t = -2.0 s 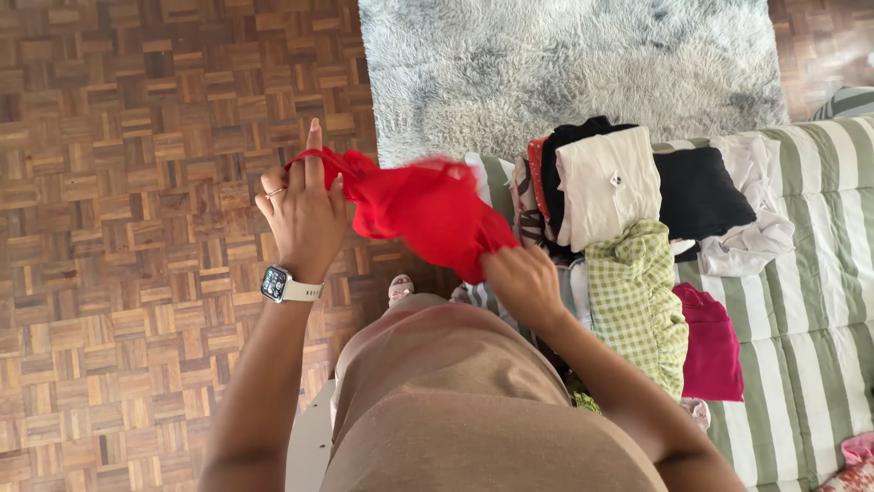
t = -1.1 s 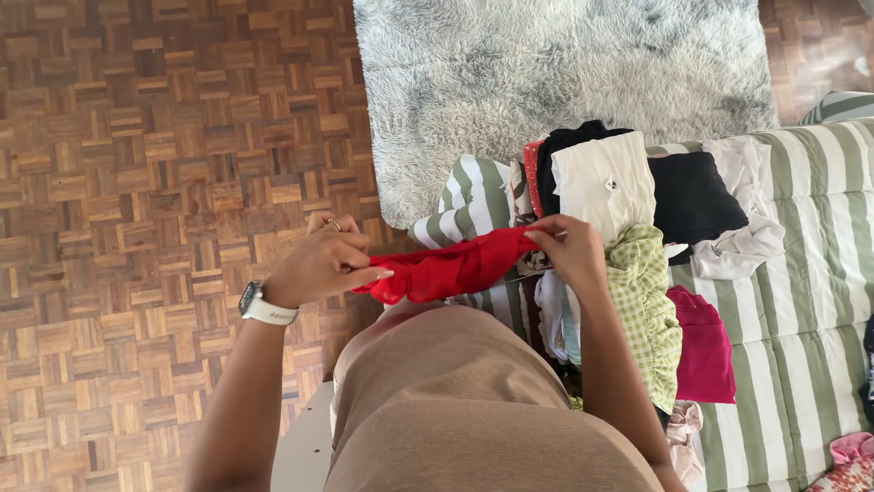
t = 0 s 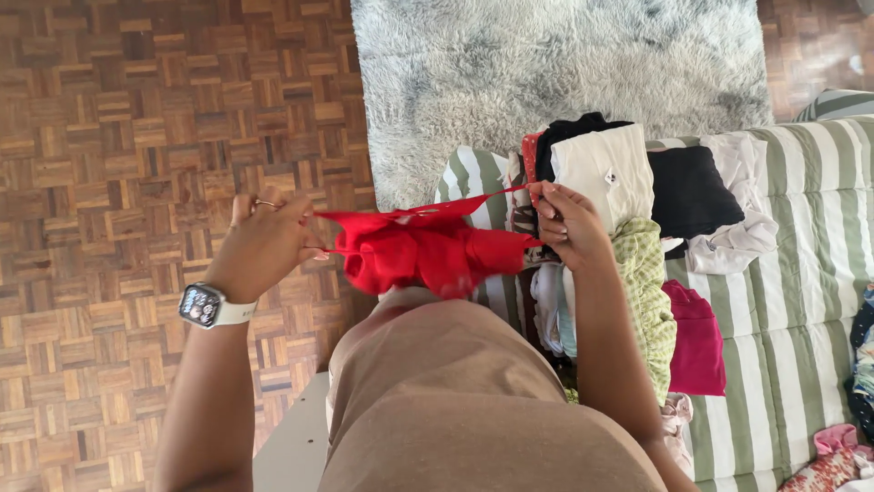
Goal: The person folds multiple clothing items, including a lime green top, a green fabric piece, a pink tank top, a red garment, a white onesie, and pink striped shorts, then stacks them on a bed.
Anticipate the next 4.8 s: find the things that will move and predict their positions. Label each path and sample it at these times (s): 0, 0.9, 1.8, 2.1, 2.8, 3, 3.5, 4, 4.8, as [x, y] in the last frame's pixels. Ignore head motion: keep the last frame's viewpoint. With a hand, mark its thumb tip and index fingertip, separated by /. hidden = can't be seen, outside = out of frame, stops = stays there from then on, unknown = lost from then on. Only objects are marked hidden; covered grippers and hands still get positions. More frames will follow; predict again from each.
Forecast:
red strappy top: [423, 251] [432, 241] [423, 225] [423, 220] [433, 257] [442, 257] [439, 267] [446, 246] [471, 282]
left hand: [321, 254]/[311, 244] [311, 206]/[330, 192] [324, 195]/[339, 204] [307, 187]/[317, 205] [345, 237]/[322, 178] [334, 221]/[332, 189] [326, 289]/[304, 273] [289, 236]/[282, 212] [276, 379]/[301, 397]
right hand: [550, 186]/[534, 191] [555, 193]/[542, 189] [546, 202]/[532, 184] [554, 194]/[541, 203] [511, 242]/[495, 236] [532, 233]/[517, 228] [551, 278]/[567, 263] [583, 249]/[582, 223] [697, 181]/[685, 187]

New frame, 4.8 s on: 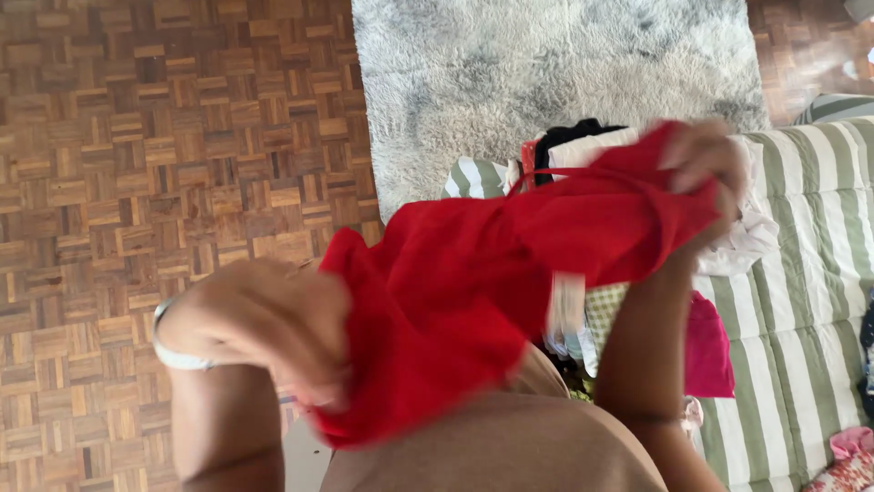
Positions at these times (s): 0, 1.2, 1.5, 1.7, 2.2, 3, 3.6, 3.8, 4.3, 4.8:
red strappy top: [471, 280] [448, 175] [457, 146] [450, 254] [467, 238] [474, 216] [501, 239] [490, 302] [465, 318] [463, 320]
left hand: [283, 375]/[308, 392] [401, 128]/[383, 117] [312, 92]/[374, 113] [408, 239]/[401, 244] [409, 213]/[417, 221] [420, 234]/[412, 168] [405, 223]/[423, 200] [404, 330]/[421, 298] [416, 280]/[425, 288] [416, 298]/[424, 293]
right hand: [686, 181]/[675, 187] [539, 183]/[538, 149] [549, 154]/[544, 136] [497, 235]/[490, 225] [522, 237]/[546, 206] [518, 247]/[529, 191] [560, 258]/[571, 249] [571, 350]/[572, 340] [520, 306]/[515, 315] [494, 327]/[486, 322]

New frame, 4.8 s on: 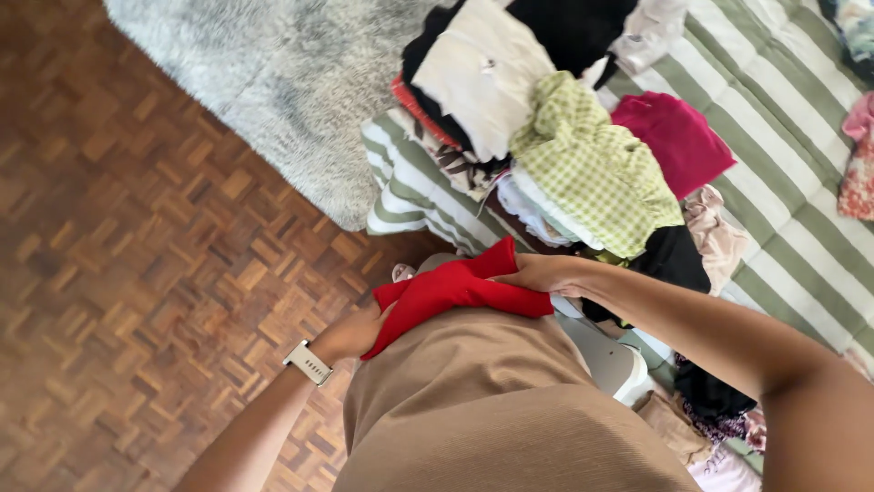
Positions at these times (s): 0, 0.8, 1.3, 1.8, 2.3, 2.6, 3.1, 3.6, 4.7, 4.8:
red strappy top: [457, 290] [711, 168] [730, 157] [608, 177] stops
white garment: [651, 30] [651, 30] [651, 30] [651, 30] outside [673, 72] [414, 293] [385, 257] [349, 254] [355, 244]
left hand: [404, 305]/[409, 290] [583, 150]/[582, 118] [640, 142]/[635, 122] [708, 132]/[701, 129] [663, 148]/[662, 149] [643, 184]/[653, 163] [412, 282]/[428, 256] [294, 240]/[301, 222] [243, 260]/[224, 247] [237, 280]/[226, 254]
right hand: [486, 279]/[479, 274] [709, 236]/[712, 210] [702, 210]/[707, 210] [649, 123]/[661, 105] [726, 28]/[731, 28] [614, 193]/[594, 173] [431, 240]/[435, 204] [477, 242]/[494, 217] [467, 181]/[451, 171] [489, 179]/[467, 162]

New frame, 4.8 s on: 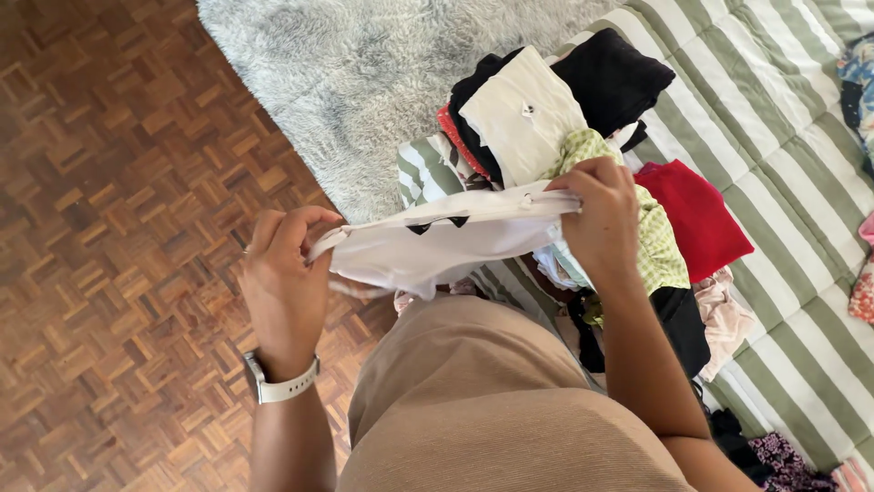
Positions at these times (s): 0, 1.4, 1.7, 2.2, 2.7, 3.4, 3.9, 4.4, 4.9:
white garment: [440, 239] [426, 282] [445, 307] [395, 202] [387, 168] [416, 229] [413, 219] [421, 253] [461, 208]
left hand: [328, 251]/[330, 223] [357, 428]/[364, 383] [337, 379]/[339, 364] [225, 195]/[245, 185] [388, 203]/[377, 180] [341, 193]/[371, 186] [324, 235]/[351, 224] [372, 245]/[338, 222] [403, 226]/[420, 185]
right hand: [568, 204]/[553, 185] [575, 339]/[548, 309] [554, 296]/[539, 284] [532, 91]/[536, 87] [406, 277]/[403, 197] [465, 238]/[436, 191] [487, 171]/[462, 159] [467, 243]/[471, 186] [533, 256]/[520, 209]

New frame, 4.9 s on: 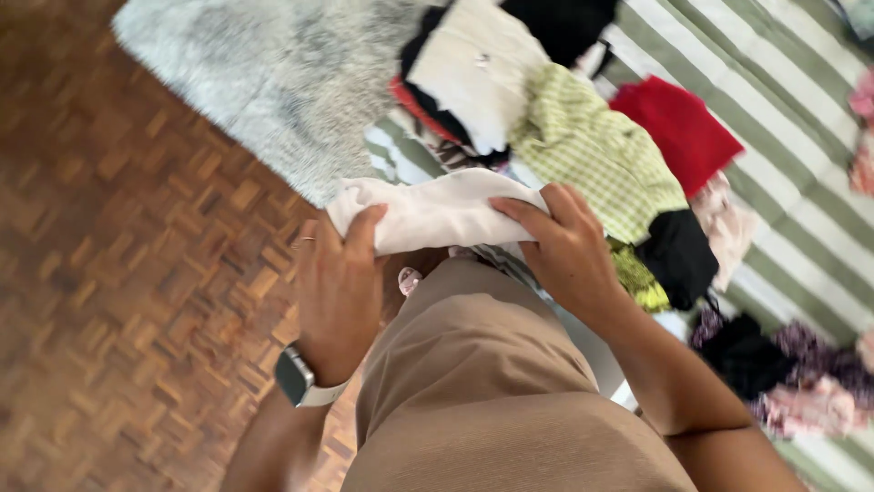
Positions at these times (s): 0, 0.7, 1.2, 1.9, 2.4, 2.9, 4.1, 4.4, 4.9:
white garment: [437, 212] [804, 145] [708, 142] [635, 156] [637, 112] stops
small black strappy garment: [744, 355] [744, 355] [744, 355] [744, 355] [744, 355] [736, 356] [677, 408] stops
pink striped shorts: [813, 407] [813, 407] [813, 407] [813, 407] [813, 407] [813, 407] [813, 407] [813, 393] [818, 300]
left hand: [381, 252]/[385, 205] [851, 10]/outside [659, 139]/[695, 139] [648, 107]/[669, 92] [692, 168]/[701, 164] [720, 175]/[725, 176] [767, 344]/[754, 348] [760, 337]/[751, 341] [739, 292]/[723, 290]
right hand: [525, 239]/[498, 198] outside [754, 220]/[750, 194] [681, 164]/[702, 161] [693, 291]/[728, 299] [712, 369]/[722, 370] [735, 382]/[740, 382] [783, 400]/[781, 411] [712, 356]/[687, 344]

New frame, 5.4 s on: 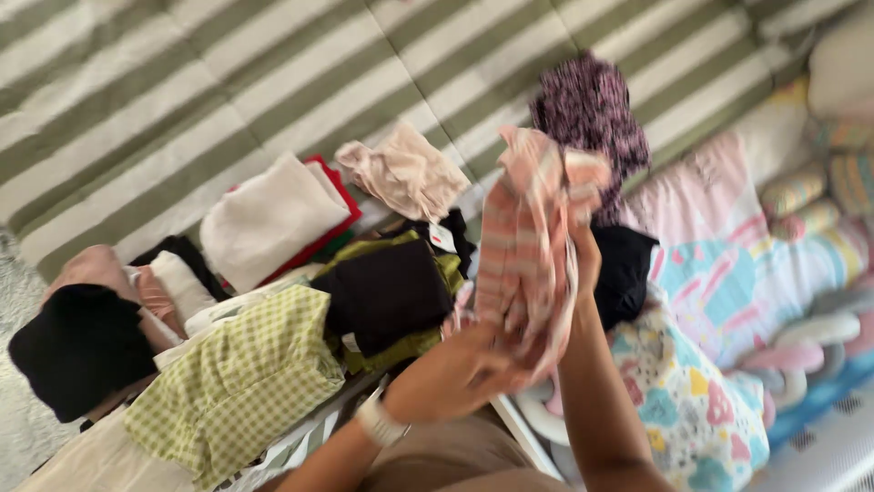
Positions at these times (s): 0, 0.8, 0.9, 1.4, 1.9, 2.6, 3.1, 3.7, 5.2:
pink striped shorts: [530, 246] outside outside outside outside outside outside outside outside
left hand: [517, 382]/[507, 379] outside outside outside outside outside outside outside outside
right hand: [575, 212]/[536, 185] outside outside outside outside outside outside outside outside

